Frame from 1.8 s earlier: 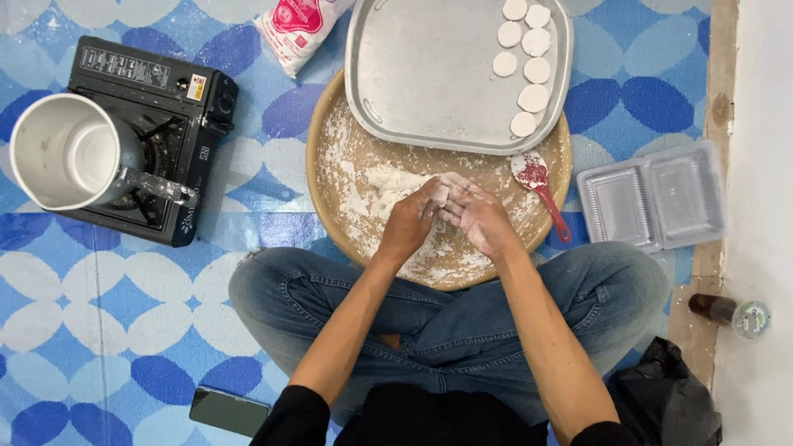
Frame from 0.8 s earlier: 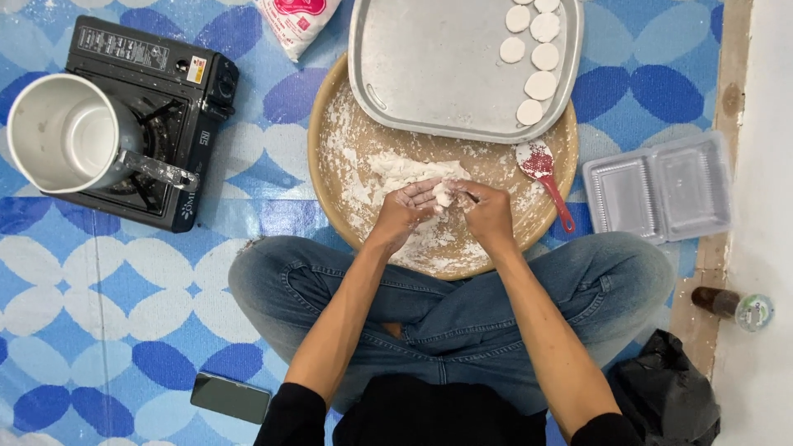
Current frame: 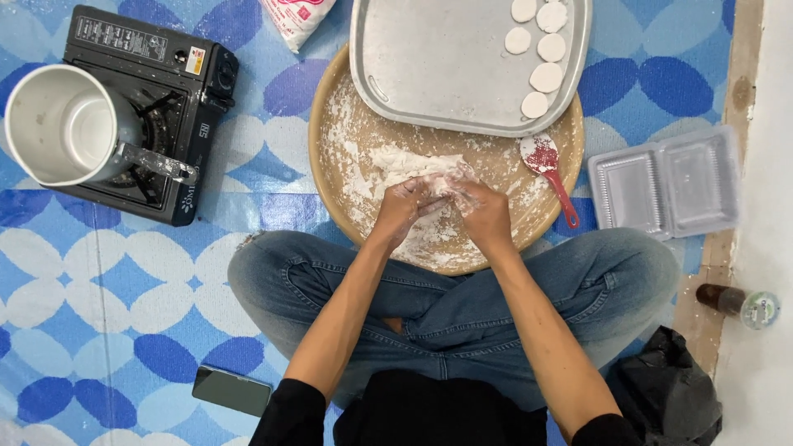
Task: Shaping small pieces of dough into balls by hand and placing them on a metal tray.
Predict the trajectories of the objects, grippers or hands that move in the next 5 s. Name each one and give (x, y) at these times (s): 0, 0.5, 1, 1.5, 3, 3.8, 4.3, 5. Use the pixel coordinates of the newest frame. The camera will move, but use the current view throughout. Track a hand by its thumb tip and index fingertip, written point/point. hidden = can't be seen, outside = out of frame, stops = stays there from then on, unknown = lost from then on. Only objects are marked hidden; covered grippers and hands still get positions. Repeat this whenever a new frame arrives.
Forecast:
left hand: (429, 184)/(435, 178) (427, 184)/(429, 177) (426, 184)/(434, 177) (417, 177)/(433, 177) (439, 203)/(433, 163) (435, 199)/(435, 174) (429, 188)/(430, 185) (434, 187)/(431, 181)
right hand: (452, 193)/(449, 185) (434, 205)/(437, 180) (447, 191)/(441, 180) (449, 193)/(447, 176) (450, 206)/(435, 184) (447, 204)/(443, 189) (441, 200)/(443, 189) (446, 195)/(448, 186)

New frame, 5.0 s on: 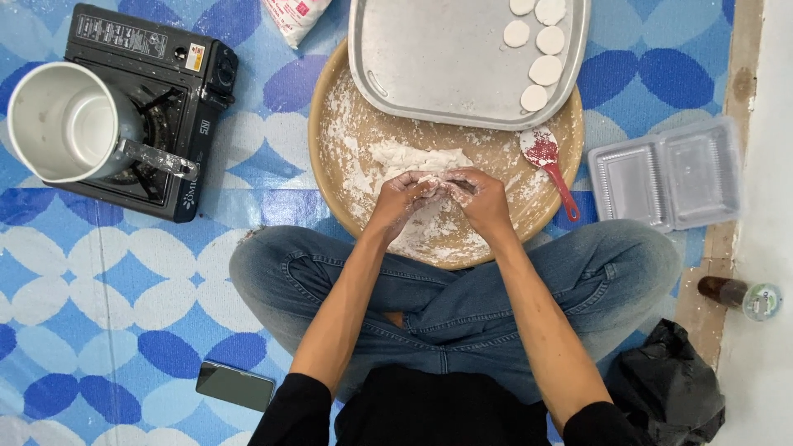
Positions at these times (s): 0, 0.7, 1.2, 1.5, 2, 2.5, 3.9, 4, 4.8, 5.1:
small piece of white dough: (439, 183) (422, 180) (433, 195) (432, 191) (432, 189) (437, 186) (426, 185) (426, 186) (432, 189) (434, 188)
left hand: (434, 182)/(430, 176) (426, 183)/(425, 172) (434, 197)/(439, 183) (430, 191)/(433, 186) (429, 186)/(430, 188) (430, 188)/(432, 180) (419, 185)/(416, 159) (420, 186)/(415, 161) (423, 187)/(433, 178) (435, 204)/(438, 181)
right hand: (445, 190)/(447, 181) (436, 203)/(436, 178) (440, 196)/(441, 187) (459, 187)/(446, 188) (443, 194)/(437, 186) (439, 193)/(441, 184) (430, 205)/(433, 181) (433, 198)/(433, 183) (439, 196)/(443, 181) (441, 195)/(447, 189)

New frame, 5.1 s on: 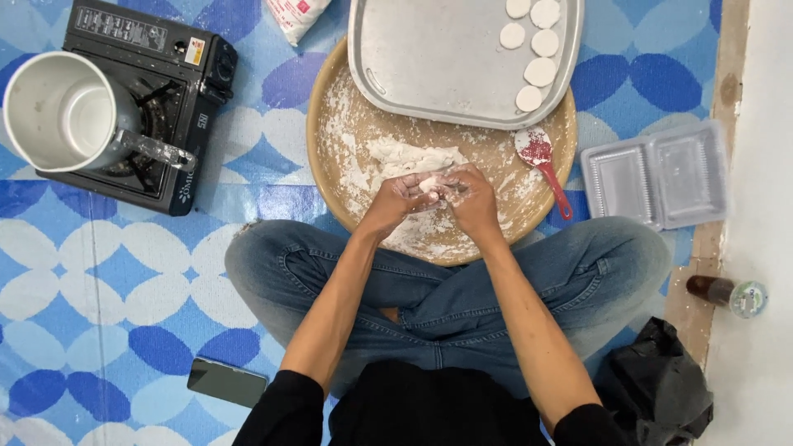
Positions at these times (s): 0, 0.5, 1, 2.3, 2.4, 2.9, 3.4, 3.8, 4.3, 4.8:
left hand: (432, 200)/(434, 178) (425, 187)/(435, 182) (426, 188)/(430, 182) (427, 185)/(436, 171) (429, 184)/(432, 174) (422, 180)/(435, 182) (421, 174)/(425, 167) (438, 181)/(444, 176) (430, 174)/(439, 164) (395, 150)/(407, 168)
right hand: (437, 191)/(443, 185) (432, 198)/(432, 182) (436, 191)/(421, 171) (448, 178)/(440, 172) (443, 184)/(435, 171) (433, 187)/(430, 180) (438, 180)/(433, 157) (430, 180)/(432, 159) (476, 150)/(468, 135) (481, 150)/(468, 139)

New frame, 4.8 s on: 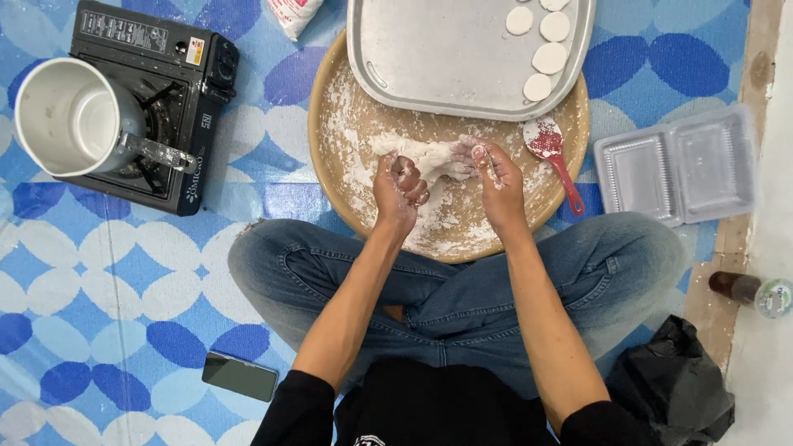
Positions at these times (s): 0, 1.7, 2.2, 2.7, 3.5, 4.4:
left hand: (396, 149)/(407, 168) (426, 134)/(439, 138) (425, 156)/(390, 131) (363, 133)/(425, 99) (382, 155)/(428, 149) (378, 143)/(439, 130)
right hand: (483, 150)/(470, 138) (406, 172)/(406, 96) (383, 211)/(394, 126) (401, 177)/(414, 112) (390, 162)/(409, 91) (426, 112)/(422, 34)

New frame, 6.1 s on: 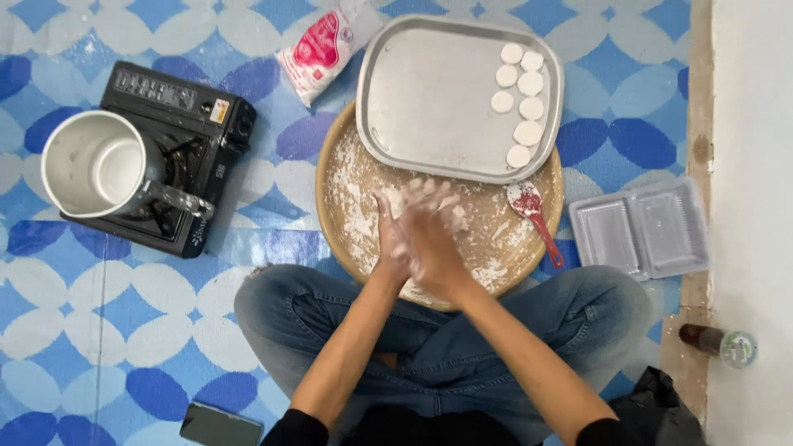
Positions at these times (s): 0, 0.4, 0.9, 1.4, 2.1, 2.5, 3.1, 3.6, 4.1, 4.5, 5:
left hand: (375, 194)/(430, 186) (372, 207)/(418, 197) (418, 230)/(418, 205) (431, 232)/(428, 214) (426, 231)/(425, 217) (424, 231)/(422, 213) (425, 228)/(415, 208) (429, 233)/(425, 221) (426, 228)/(425, 220) (427, 231)/(426, 218) (426, 230)/(421, 214)
right hand: (383, 255)/(398, 196) (404, 249)/(403, 194) (432, 206)/(443, 166) (440, 230)/(441, 214) (433, 235)/(437, 217) (433, 226)/(434, 216) (434, 225)/(441, 205) (439, 222)/(443, 213) (433, 229)/(437, 220) (440, 225)/(440, 217) (438, 224)/(444, 211)

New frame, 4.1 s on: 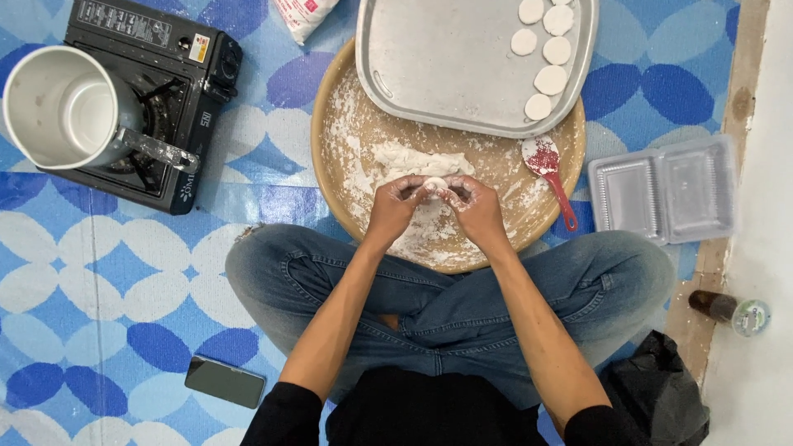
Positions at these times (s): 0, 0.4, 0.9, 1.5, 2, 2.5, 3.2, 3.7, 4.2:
right hand: (439, 192)/(443, 182) (446, 188)/(446, 178) (445, 187)/(452, 172) (441, 191)/(447, 180) (443, 190)/(452, 176) (445, 189)/(449, 176) (446, 187)/(458, 166) (443, 191)/(453, 174) (447, 183)/(450, 171)

